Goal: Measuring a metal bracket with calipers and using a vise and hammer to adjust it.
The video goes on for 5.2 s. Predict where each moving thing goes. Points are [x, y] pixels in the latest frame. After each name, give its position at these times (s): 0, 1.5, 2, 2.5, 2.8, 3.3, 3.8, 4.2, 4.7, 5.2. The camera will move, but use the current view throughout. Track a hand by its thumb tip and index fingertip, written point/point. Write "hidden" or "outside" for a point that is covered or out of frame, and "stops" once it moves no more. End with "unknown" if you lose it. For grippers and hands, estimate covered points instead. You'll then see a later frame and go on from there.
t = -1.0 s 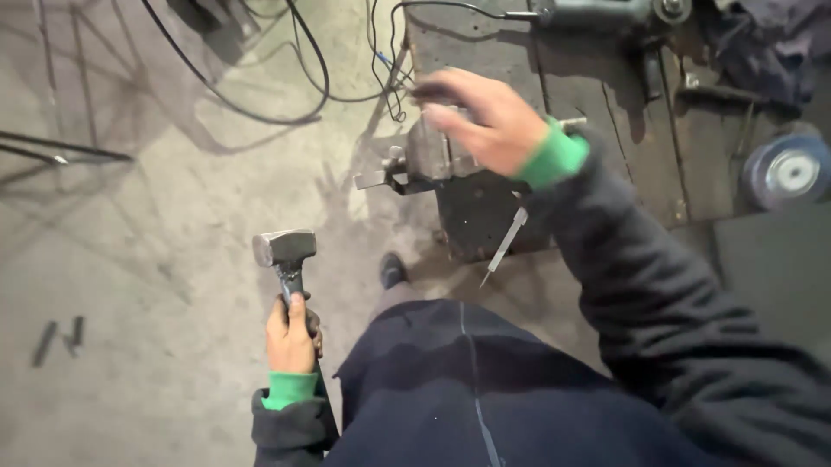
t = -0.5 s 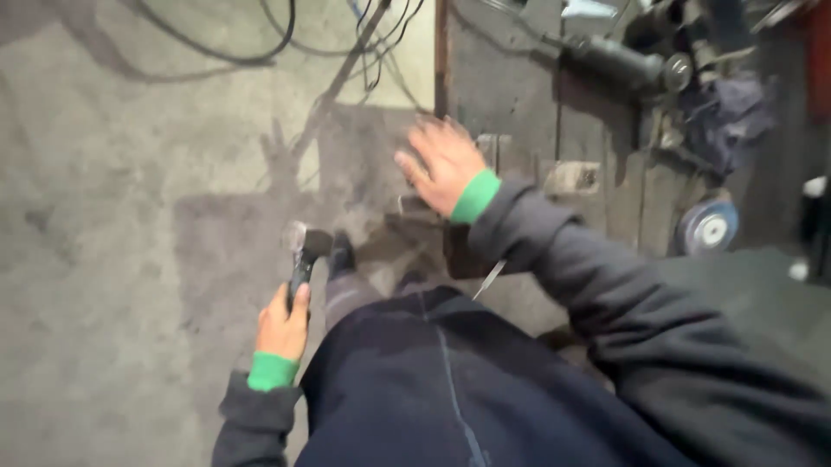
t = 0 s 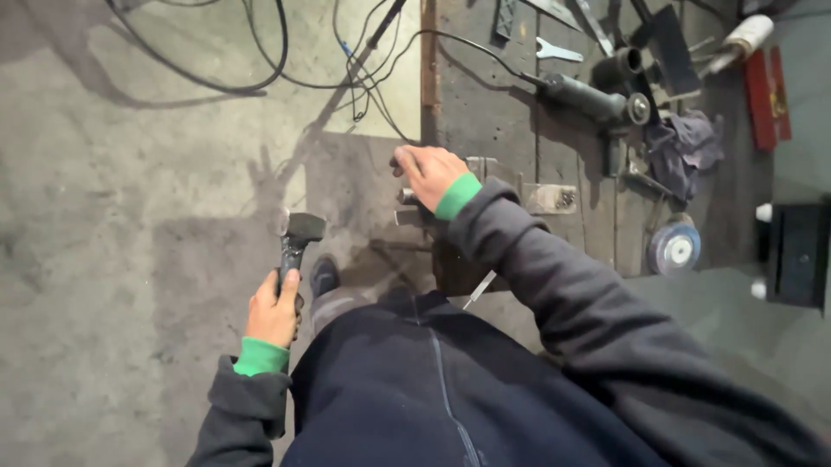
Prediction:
small sledge hammer with black handle: [287, 285] [437, 251] [481, 270] [466, 259] [408, 333] [500, 311] [508, 261] [446, 266] [476, 279] [478, 302]
left hand: [295, 272]/[299, 287] [438, 284]/[424, 270] [442, 307]/[438, 300] [491, 267]/[466, 265] [468, 365]/[447, 321] [564, 321]/[529, 306] [559, 283]/[542, 280] [489, 274]/[467, 275] [534, 292]/[503, 275] [532, 307]/[504, 314]
right hand: [399, 154]/[399, 157] [685, 290]/[653, 284] [656, 258]/[630, 259] [649, 264]/[621, 266] [660, 278]/[633, 279] [648, 281]/[621, 285] [638, 278]/[615, 281] [733, 305]/[726, 307] [790, 295]/[775, 296] [614, 273]/[607, 272]

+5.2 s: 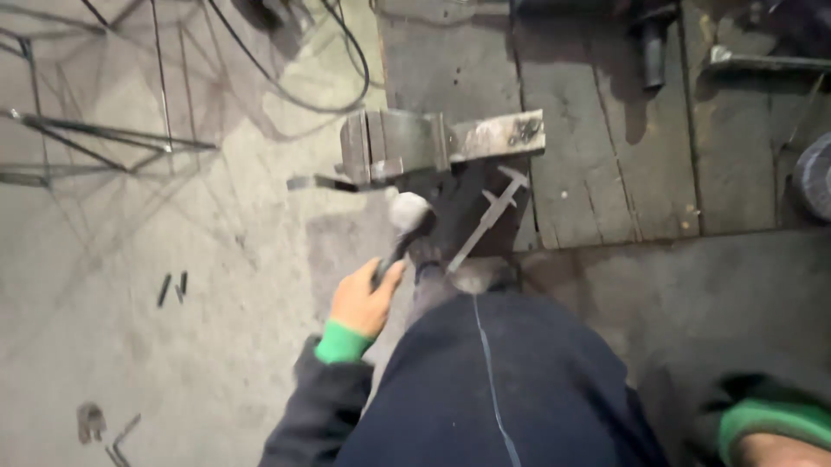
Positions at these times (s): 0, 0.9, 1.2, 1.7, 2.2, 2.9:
small sledge hammer with black handle: [387, 263] [408, 234] [400, 248] stops
bent metal bracket: [353, 187] [353, 187] [353, 187] [347, 188] [356, 190] [350, 217]
steel vise handle: [340, 169] [340, 169] [343, 175] [383, 192] [324, 170] hidden
left hand: [397, 263]/[384, 272] [369, 219]/[362, 215] [356, 177]/[348, 146] [396, 219]/[402, 212] [334, 198]/[331, 184] [317, 155]/[336, 164]
right hand: [619, 223]/[615, 223] [440, 218]/[443, 219] [408, 176]/[408, 184] [390, 172]/[392, 188] [396, 170]/[398, 190] [400, 217]/[389, 210]

